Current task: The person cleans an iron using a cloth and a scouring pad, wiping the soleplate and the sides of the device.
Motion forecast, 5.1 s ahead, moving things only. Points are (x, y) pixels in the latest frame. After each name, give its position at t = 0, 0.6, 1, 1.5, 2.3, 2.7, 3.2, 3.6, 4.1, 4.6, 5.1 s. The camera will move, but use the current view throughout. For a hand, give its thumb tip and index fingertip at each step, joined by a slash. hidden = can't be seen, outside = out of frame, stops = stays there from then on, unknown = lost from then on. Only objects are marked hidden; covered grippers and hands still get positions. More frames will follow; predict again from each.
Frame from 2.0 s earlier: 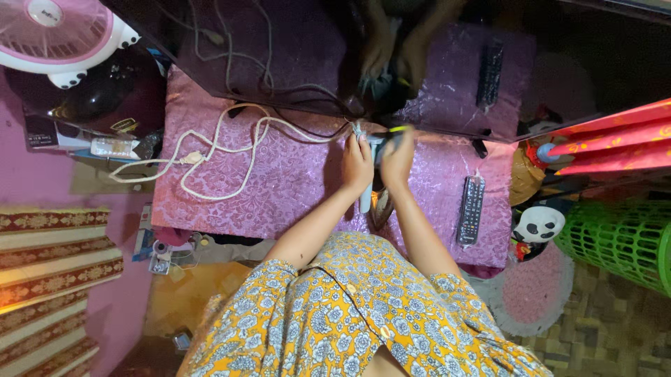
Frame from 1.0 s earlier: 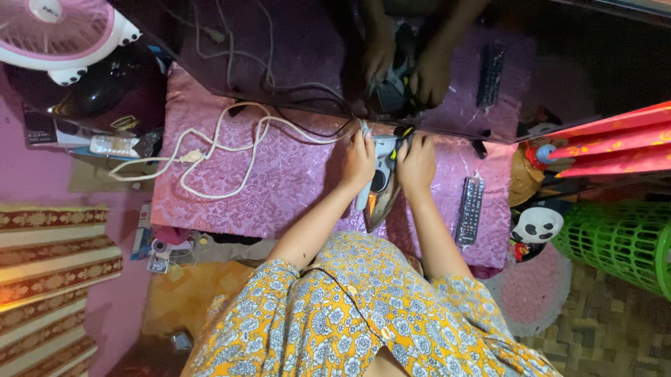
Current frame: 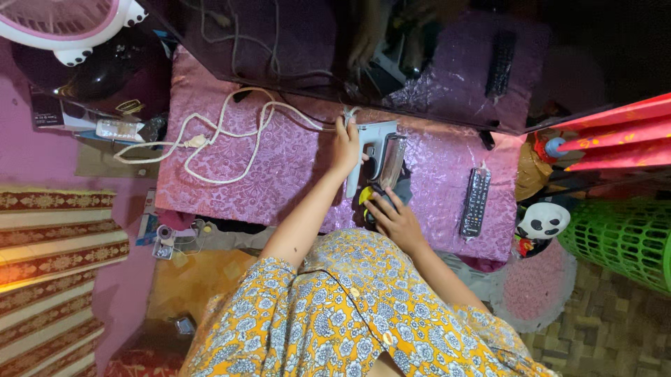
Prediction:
light blue corded clothes iron: (375, 162) (364, 161) (362, 165) (361, 163) (366, 163) (376, 173) (381, 163) (376, 156) (358, 172) (342, 171) (338, 168)
dark gray cloth with yellow scouring pad: (375, 199) (383, 171) (382, 140) (381, 182) (405, 184) (421, 158) (429, 139) (381, 153) (365, 136) (343, 132) (332, 133)
left hand: (352, 121)/(347, 118) (337, 124)/(331, 123) (339, 129)/(333, 125) (331, 133)/(329, 130) (323, 147)/(334, 148) (346, 176)/(342, 179) (367, 172)/(358, 160) (362, 175)/(353, 164) (359, 184)/(346, 169) (343, 185)/(330, 173) (341, 181)/(325, 171)
right hand: (378, 220)/(367, 200) (375, 198)/(367, 173) (386, 146)/(390, 119) (372, 189)/(379, 176) (398, 192)/(403, 185) (419, 153)/(424, 155) (434, 142)/(445, 135) (364, 175)/(363, 152) (362, 141)/(368, 128) (338, 140)/(340, 128) (327, 142)/(332, 127)

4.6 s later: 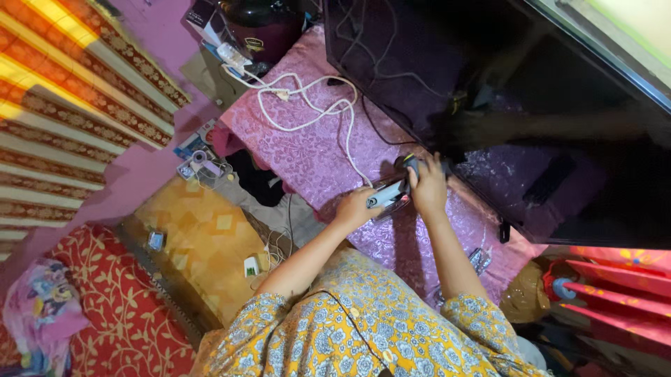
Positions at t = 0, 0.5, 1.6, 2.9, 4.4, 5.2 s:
light blue corded clothes iron: (388, 198) (386, 193) (387, 192) (389, 188) (378, 192) (375, 176)
dark gray cloth with yellow scouring pad: (414, 168) (404, 163) (412, 161) (414, 148) (398, 152) (357, 201)
left hand: (382, 209)/(376, 193) (383, 205)/(373, 189) (382, 204)/(373, 188) (383, 202)/(374, 187) (375, 210)/(360, 190) (354, 187)/(341, 175)
right hand: (406, 171)/(412, 163) (396, 167)/(406, 158) (407, 164)/(408, 162) (410, 152)/(417, 150) (397, 159)/(408, 155) (365, 211)/(370, 180)

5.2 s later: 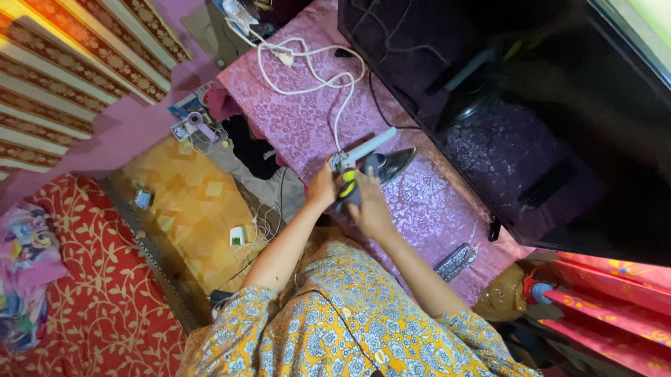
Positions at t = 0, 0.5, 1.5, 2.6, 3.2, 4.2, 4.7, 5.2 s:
dark gray cloth with yellow scouring pad: (350, 187) (371, 149) (395, 143) (363, 144) (362, 151) (370, 147) (406, 143) (410, 154)
left hand: (348, 171)/(336, 157) (345, 162)/(332, 154) (344, 156)/(333, 154) (348, 158)/(334, 155) stops
right hand: (358, 198)/(367, 167) (371, 157)/(386, 143) (392, 146)/(400, 138) (366, 148)/(366, 138) (364, 154)/(362, 144) (372, 160)/(366, 141) (403, 149)/(409, 133) (410, 156)/(418, 146)

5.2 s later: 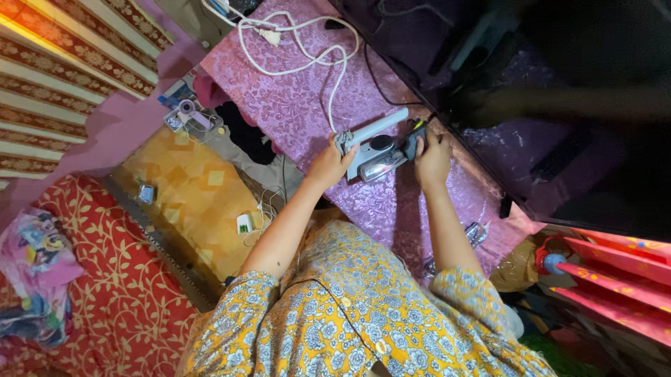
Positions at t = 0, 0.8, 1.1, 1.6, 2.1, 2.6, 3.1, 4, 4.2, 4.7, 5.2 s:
light blue corded clothes iron: (376, 150) (374, 150) (371, 149) (372, 156) (371, 162) (377, 165) (402, 184) (407, 176) (407, 177) (404, 188) (406, 184)
dark gray cloth with yellow scouring pad: (416, 136) (408, 134) (373, 162) (380, 165) (402, 172) (417, 173) (430, 201) (396, 189) (388, 185) (442, 198) (444, 203)
left hand: (355, 147)/(336, 134) (363, 143)/(330, 132) (358, 140)/(332, 138) (360, 146)/(337, 136) (363, 148)/(338, 136) (367, 149)/(343, 129) (395, 169)/(378, 140) (399, 162)/(378, 129) (399, 167)/(378, 133) (398, 175)/(379, 138) (400, 167)/(379, 132)
right hand: (416, 138)/(424, 126) (410, 137)/(423, 127) (377, 173)/(387, 158) (384, 176)/(398, 162) (404, 179)/(413, 167) (418, 179)/(420, 177) (426, 211)/(433, 200) (383, 202)/(396, 181) (396, 184)/(400, 178) (437, 206)/(448, 197) (438, 205)/(448, 199)

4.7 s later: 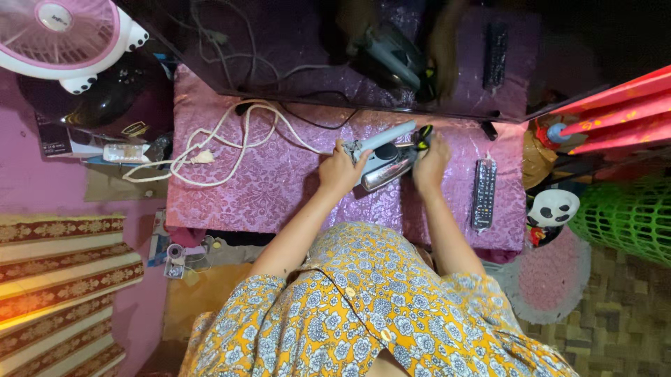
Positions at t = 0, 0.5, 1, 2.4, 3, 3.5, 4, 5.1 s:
light blue corded clothes iron: (384, 157) (383, 153) (382, 149) (355, 150) (318, 160) (312, 158) stops
dark gray cloth with yellow scouring pad: (421, 140) (423, 143) (378, 167) (367, 158) (324, 164) (316, 170) (318, 172) (329, 126)
left hand: (370, 152)/(336, 138) (366, 145)/(333, 133) (362, 141)/(332, 133) (329, 142)/(310, 149) (288, 163)/(285, 167) (288, 161)/(277, 166) stops
right hand: (422, 149)/(425, 136) (419, 148)/(423, 137) (384, 185)/(379, 166) (368, 178)/(365, 160) (332, 186)/(321, 172) (328, 185)/(318, 174) (324, 187)/(314, 176) (330, 139)/(331, 130)

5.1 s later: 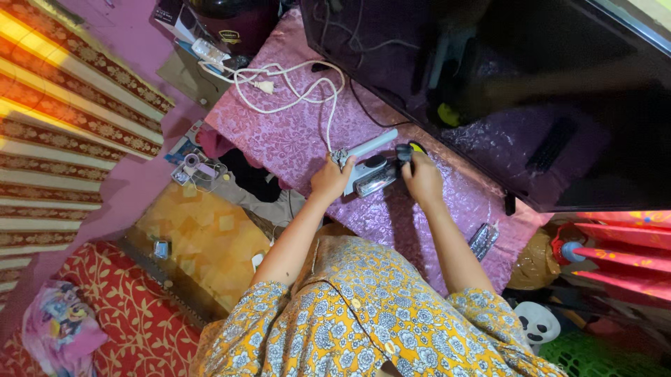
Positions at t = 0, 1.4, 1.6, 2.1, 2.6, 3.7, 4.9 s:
dark gray cloth with yellow scouring pad: (408, 154) (380, 174) (396, 166) (381, 179) (390, 175) (408, 161) (370, 169)
right hand: (403, 166)/(407, 158) (365, 194)/(364, 173) (388, 179)/(390, 162) (370, 193)/(382, 173) (381, 187)/(389, 177) (398, 180)/(400, 166) (361, 186)/(360, 168)

